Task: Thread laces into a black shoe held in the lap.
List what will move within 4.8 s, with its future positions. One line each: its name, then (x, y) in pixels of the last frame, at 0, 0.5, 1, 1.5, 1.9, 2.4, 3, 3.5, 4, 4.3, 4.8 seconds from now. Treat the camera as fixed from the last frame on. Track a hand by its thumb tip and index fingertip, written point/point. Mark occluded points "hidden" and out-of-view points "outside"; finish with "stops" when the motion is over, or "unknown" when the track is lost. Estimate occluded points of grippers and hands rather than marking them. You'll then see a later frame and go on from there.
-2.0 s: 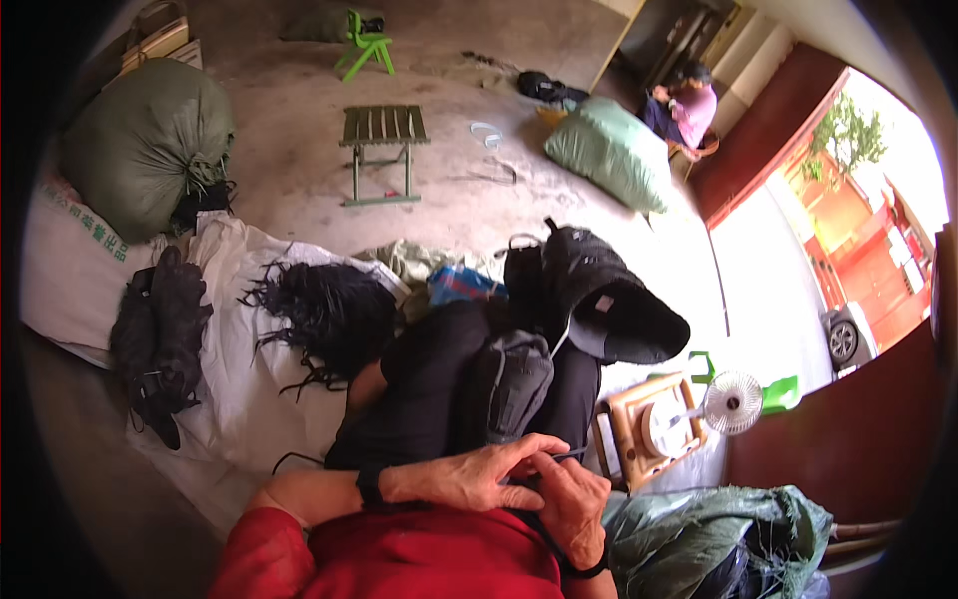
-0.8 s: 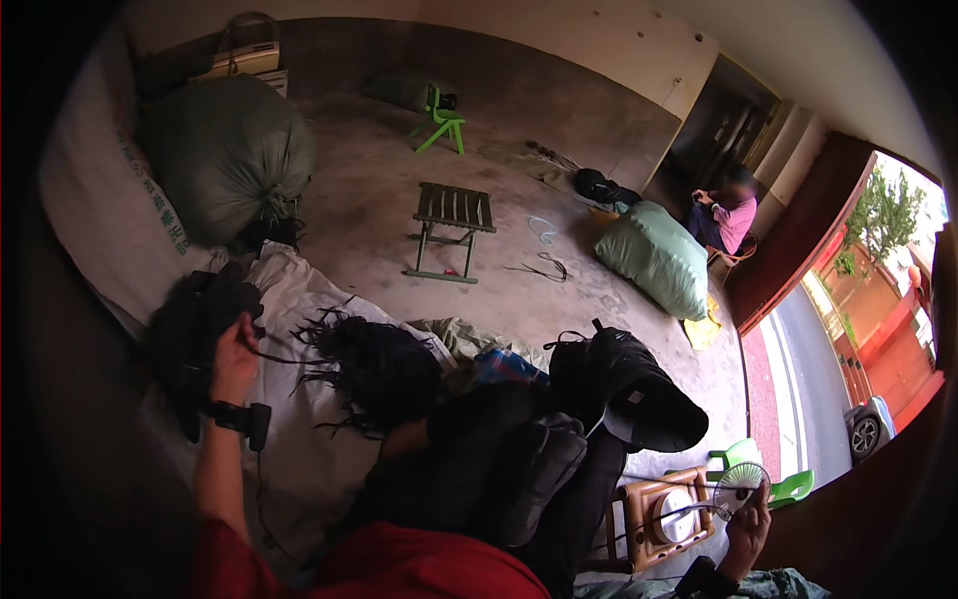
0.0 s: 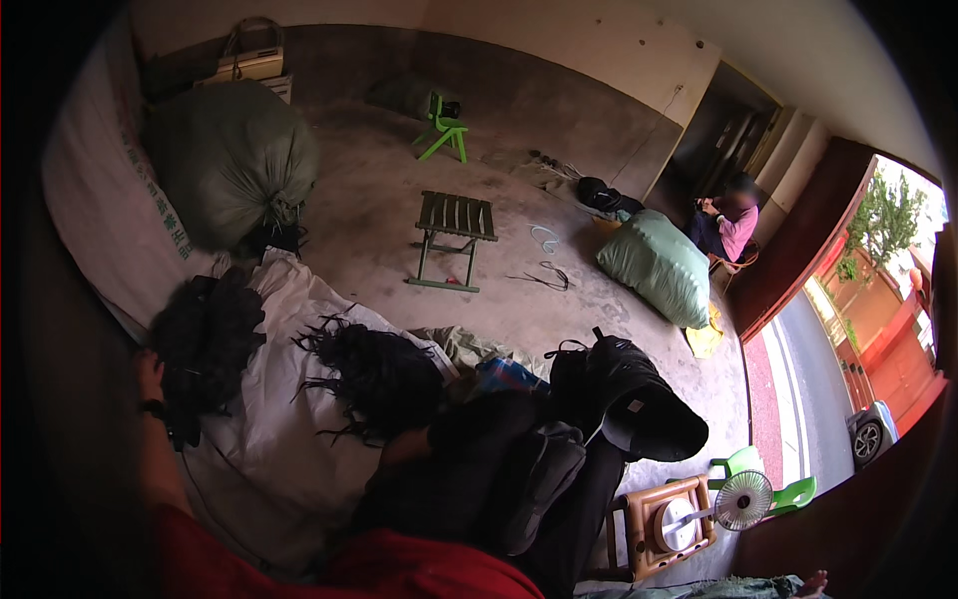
black shoelace: (539, 485) (533, 497) (526, 508) (526, 501) (522, 495) (519, 498) (522, 501) (526, 500) (519, 498) (535, 504) (528, 510)
left hand: (150, 349)/(147, 343) (244, 367)/(246, 373) (503, 475)/(511, 463) (506, 493)/(511, 482) (508, 489)/(510, 485) (513, 500)/(512, 490) (394, 389)/(392, 383) (167, 281)/(165, 280) (107, 241)/(110, 241) (348, 364)/(359, 360) (496, 503)/(492, 496)
right hand: (811, 568)/(811, 564) (764, 540)/(768, 530) (545, 517)/(545, 510) (541, 509)/(546, 508) (536, 498)/(535, 500) (529, 496)/(530, 503) (630, 521)/(627, 508) (844, 538)/(842, 528) unknown

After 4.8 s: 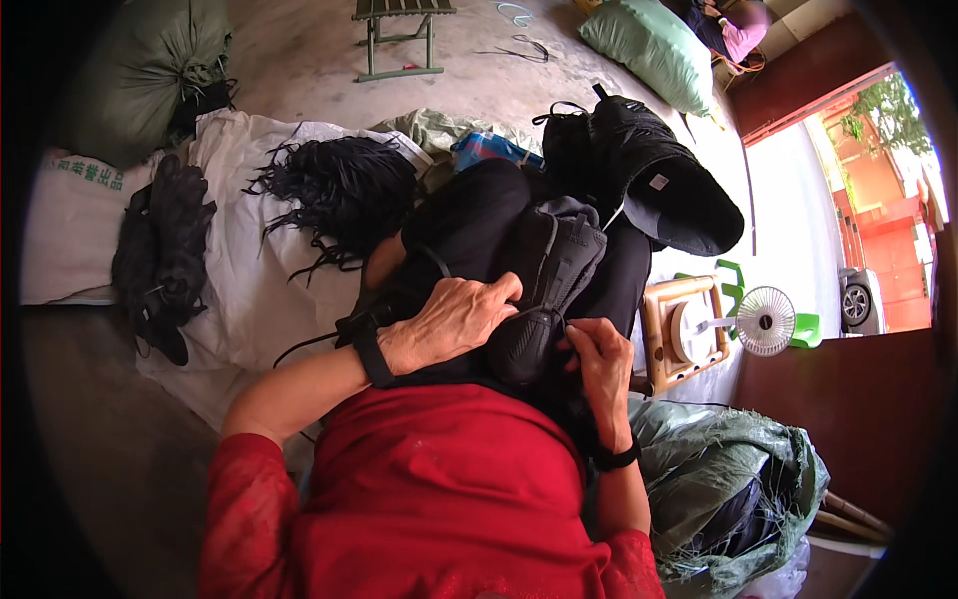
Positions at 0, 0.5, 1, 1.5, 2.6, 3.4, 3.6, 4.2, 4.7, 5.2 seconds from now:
black shoelace: (542, 311) (537, 305) (527, 303) (549, 319) (548, 312) (556, 305) (553, 316) (549, 304) (554, 298) (575, 326)
left hand: (506, 313)/(501, 304) (503, 294)/(500, 293) (497, 293)/(497, 293) (517, 310)/(515, 312) (515, 313)/(518, 307) (532, 324)/(529, 318) (535, 313)/(529, 309) (530, 317)/(531, 311) (526, 320)/(524, 312) (520, 316)/(519, 312)
right hand: (572, 332)/(572, 323) (567, 317)/(573, 320) (556, 315)/(559, 311) (567, 350)/(563, 343) (562, 322)/(567, 322) (559, 343)/(567, 328) (557, 339)/(566, 328) (561, 317)/(554, 315) (577, 282)/(578, 282) (859, 355)/(853, 346)

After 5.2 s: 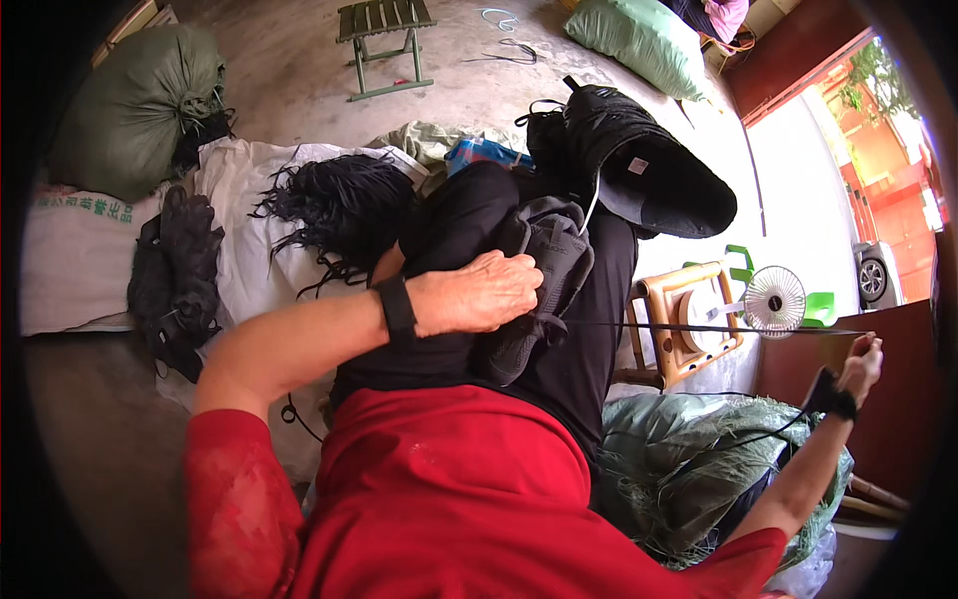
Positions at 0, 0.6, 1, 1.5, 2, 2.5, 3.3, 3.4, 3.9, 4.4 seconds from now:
black shoe: (546, 288) (544, 284) (538, 281) (518, 304) (541, 272) (538, 281) (533, 284) (531, 282) (521, 277) (545, 259)
black shoelace: (584, 323) (558, 319) (520, 308) (569, 234) (587, 324) (550, 324) (594, 275) (599, 282) (618, 302) hidden
left hand: (509, 314)/(507, 310) (504, 298)/(503, 294) (572, 209)/(562, 221) (575, 247)/(577, 216) (528, 364)/(564, 282) (517, 353)/(537, 261) (497, 298)/(515, 260) (502, 312)/(529, 288) (557, 342)/(561, 327) (577, 316)/(571, 303)
right hand: (875, 328)/(868, 319) (608, 288)/(599, 292) (519, 333)/(515, 328) (591, 240)/(566, 245) (869, 339)/(869, 320) (582, 348)/(575, 365) (805, 168)/(780, 143) (792, 195)/(772, 180) (657, 296)/(648, 295) (413, 291)/(420, 297)

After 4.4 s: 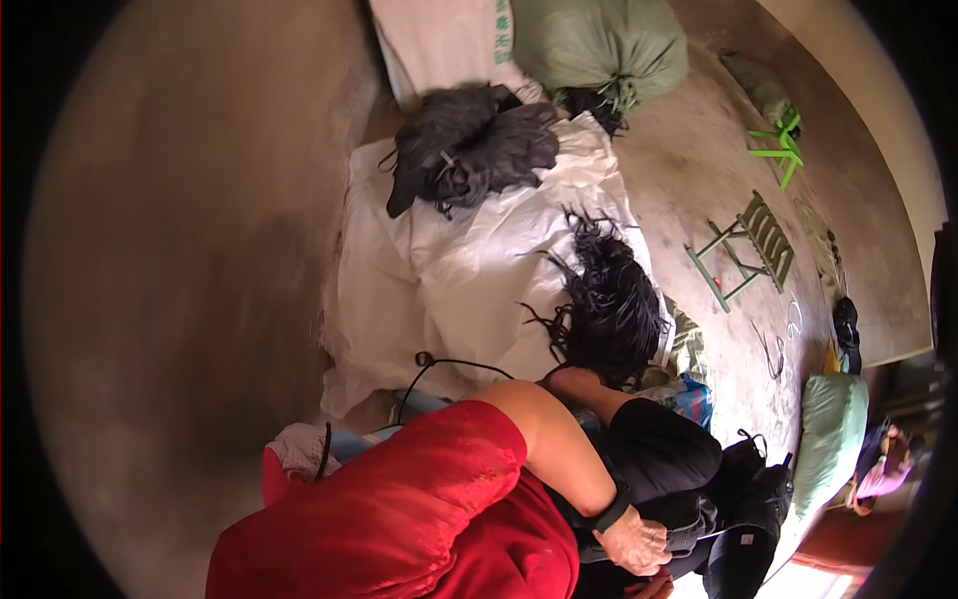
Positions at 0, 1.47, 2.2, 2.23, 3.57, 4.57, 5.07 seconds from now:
black shoe: (674, 532) (659, 526) (668, 525) (668, 523) (653, 516) (624, 518) (624, 518)
black shoelace: hidden (637, 559) hidden hidden (686, 540) outside (638, 549)
left hand: (631, 566)/(639, 557) (614, 559)/(615, 549) (619, 561)/(625, 551) (618, 561)/(625, 552) (618, 559)/(636, 557) outside/(674, 589) (677, 245)/(675, 255)
right hand: (594, 434)/(588, 439) (640, 580)/(638, 570) (637, 571)/(635, 566) (637, 571)/(637, 565) (712, 543)/(701, 535) unknown

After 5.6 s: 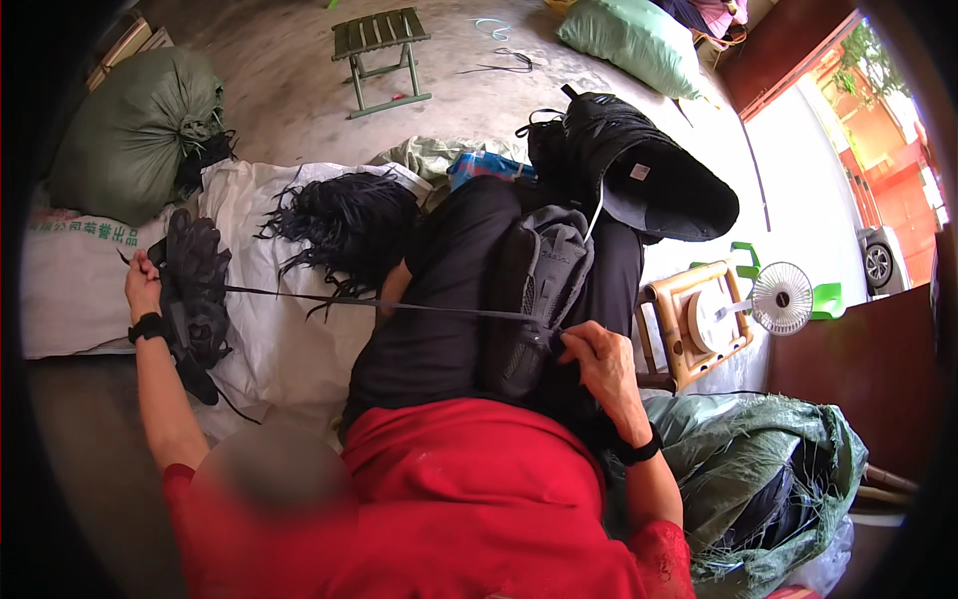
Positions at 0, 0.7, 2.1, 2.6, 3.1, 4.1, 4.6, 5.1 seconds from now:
black shoelace: (530, 317) (531, 329) (529, 322) (530, 325) (537, 321) (551, 314) (598, 320) (570, 327)
left hand: (138, 252)/(144, 249) (503, 322)/(494, 317) (509, 300)/(502, 303) (509, 313)/(498, 315) (523, 319)/(519, 303) (525, 322)/(521, 312) (524, 321)/(531, 317) (531, 328)/(531, 323)
right hand: (569, 336)/(565, 338) (571, 323)/(567, 331) (560, 326)/(566, 334) (560, 327)/(566, 334) (573, 328)/(580, 295) (560, 310)/(563, 311) (915, 339)/(921, 324) (607, 325)/(605, 331)

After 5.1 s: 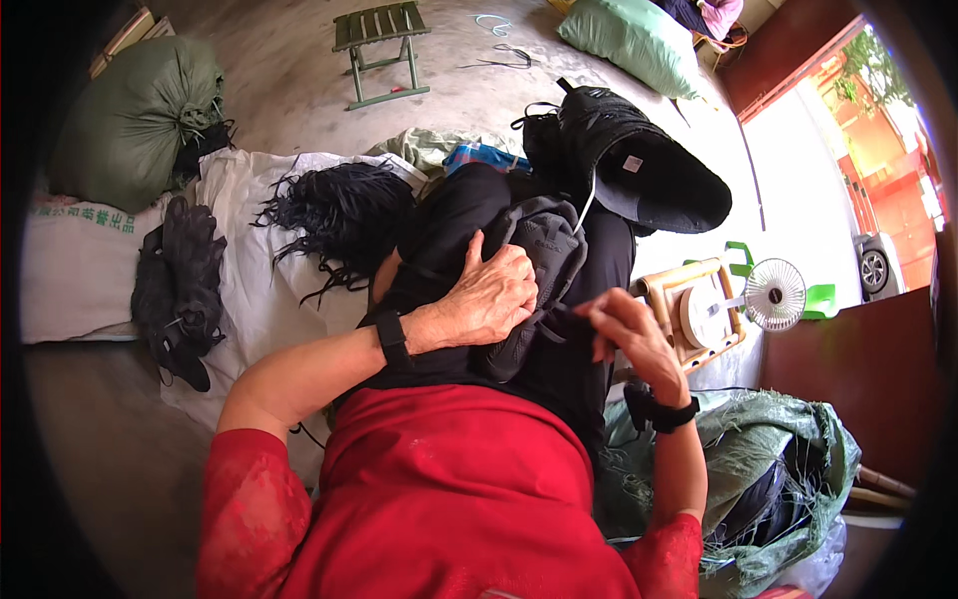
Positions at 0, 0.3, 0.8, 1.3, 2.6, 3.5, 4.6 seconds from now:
black shoelace: (560, 314) (597, 299) (580, 287) (554, 278) (660, 241) (532, 305) (518, 299)
left hand: (521, 315)/(521, 310) (535, 302)/(529, 297) (502, 301)/(491, 288) (568, 264)/(557, 273) (545, 206)/(560, 187) (165, 248)/(171, 244) (484, 277)/(483, 275)
right hand: (597, 312)/(595, 319) (673, 261)/(663, 261) (666, 311)/(665, 298) (541, 280)/(527, 279) unknown

